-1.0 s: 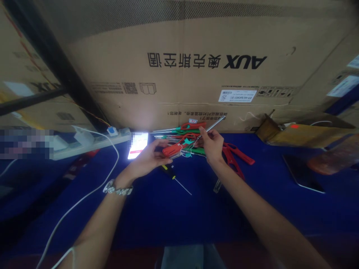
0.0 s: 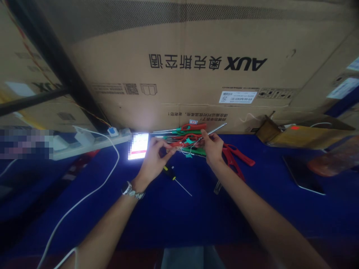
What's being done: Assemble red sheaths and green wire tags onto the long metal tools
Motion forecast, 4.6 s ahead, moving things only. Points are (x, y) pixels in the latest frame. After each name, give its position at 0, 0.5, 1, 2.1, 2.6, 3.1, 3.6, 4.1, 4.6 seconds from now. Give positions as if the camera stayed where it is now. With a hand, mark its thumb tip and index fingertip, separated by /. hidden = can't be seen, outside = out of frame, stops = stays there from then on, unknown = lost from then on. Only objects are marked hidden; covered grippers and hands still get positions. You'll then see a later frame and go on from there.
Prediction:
opened red utility lighter with metal tube and green trigger: (188, 146) (188, 146) (188, 146) (183, 145) (181, 153) (181, 157) (183, 158) (181, 152) (178, 150)
left hand: (175, 150)/(171, 150) (175, 150)/(173, 151) (177, 152)/(174, 153) (180, 164)/(179, 160) (197, 168)/(192, 164) (179, 146)/(179, 152) (180, 148)/(179, 151) (176, 144)/(174, 147) (172, 142)/(167, 147)
right hand: (200, 127)/(206, 136) (199, 128)/(205, 137) (198, 128)/(204, 137) (188, 122)/(188, 128) (165, 135)/(169, 141) (163, 141)/(165, 146) (163, 142)/(164, 148) (184, 139)/(186, 137) (193, 156)/(191, 152)

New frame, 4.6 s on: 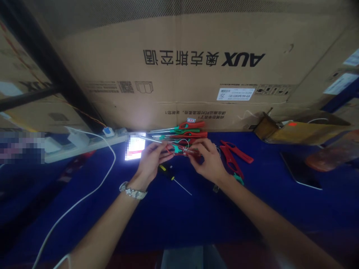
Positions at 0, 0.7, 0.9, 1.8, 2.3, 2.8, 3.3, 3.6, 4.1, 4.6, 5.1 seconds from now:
left hand: (170, 141)/(165, 146) (174, 142)/(169, 146) (173, 142)/(168, 146) (164, 138)/(161, 141) (163, 138)/(161, 141) (166, 139)/(163, 143) (171, 141)/(169, 144) (178, 145)/(176, 147) (176, 144)/(174, 146) stops
right hand: (191, 155)/(189, 151) (188, 146)/(183, 145) (186, 150)/(181, 150) (190, 153)/(187, 155) (191, 155)/(190, 157) (187, 153)/(188, 146) (184, 148)/(182, 150) (181, 149)/(179, 151) (180, 150)/(181, 152) (183, 153)/(185, 149) (182, 151)/(182, 155)

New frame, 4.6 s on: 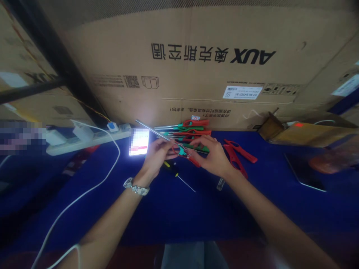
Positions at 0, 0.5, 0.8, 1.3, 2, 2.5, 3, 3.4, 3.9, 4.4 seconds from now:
right hand: (188, 149)/(189, 146) (187, 148)/(187, 151) (187, 147)/(187, 151) (186, 147)/(187, 150) (187, 148)/(185, 143) (189, 149)/(188, 153) (184, 149)/(180, 148) (185, 154)/(181, 133) (189, 151)/(184, 147) (186, 151)/(180, 146)

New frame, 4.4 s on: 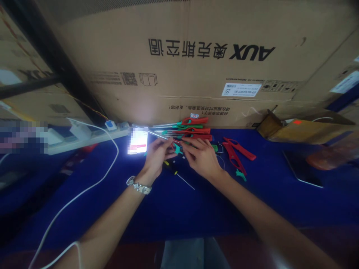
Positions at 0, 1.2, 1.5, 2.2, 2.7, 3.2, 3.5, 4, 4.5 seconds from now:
opened red utility lighter with metal tube and green trigger: (177, 147) (180, 146) (180, 146) (182, 147) (182, 147) (181, 149) (182, 148) (183, 150) (183, 151)
left hand: (176, 138)/(171, 144) (176, 136)/(171, 142) (176, 136)/(171, 142) (177, 136)/(174, 141) (156, 129)/(128, 116) (173, 150)/(177, 138) (172, 146)/(182, 141) (180, 150)/(183, 145) (183, 155)/(184, 152)
right hand: (185, 149)/(179, 144) (186, 151)/(185, 149) (187, 151)/(187, 148) (185, 151)/(188, 149) (188, 152)/(191, 150) (187, 154)/(191, 151) (188, 153)/(192, 151) (188, 155)/(191, 154) (188, 159)/(189, 158)

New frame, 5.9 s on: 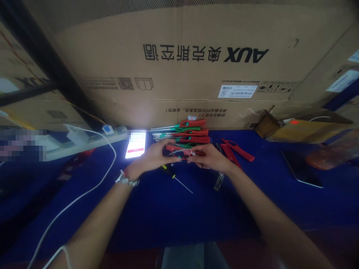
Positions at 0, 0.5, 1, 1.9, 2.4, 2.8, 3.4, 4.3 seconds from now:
opened red utility lighter with metal tube and green trigger: (181, 154) (182, 150) (182, 147) (181, 148) (182, 147) (182, 148) (182, 143) (180, 144)
left hand: (181, 159)/(178, 144) (175, 159)/(179, 158) (176, 150)/(175, 149) (180, 145)/(179, 147) (179, 146)/(181, 147) (183, 146)/(178, 145) (181, 144)/(178, 146) (174, 125)/(171, 127)
right hand: (186, 160)/(187, 159) (190, 153)/(192, 150) (189, 152)/(192, 151) (188, 153)/(191, 152) (186, 156)/(189, 155) (184, 157)/(187, 153) (184, 151)/(186, 148) (183, 152)/(185, 151)

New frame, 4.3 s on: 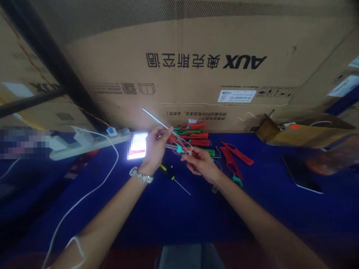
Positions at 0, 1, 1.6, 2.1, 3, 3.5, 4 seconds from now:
left hand: (174, 129)/(171, 131) (181, 137)/(181, 147) (183, 148)/(182, 148) (185, 150)/(183, 150) (183, 151)/(183, 149) (184, 151)/(185, 151) (180, 146)/(179, 146)
right hand: (182, 155)/(184, 154) (182, 155)/(185, 154) (183, 155)/(185, 153) (183, 155)/(184, 153) (183, 157)/(186, 153) (184, 155)/(192, 149) (187, 155)/(192, 146)

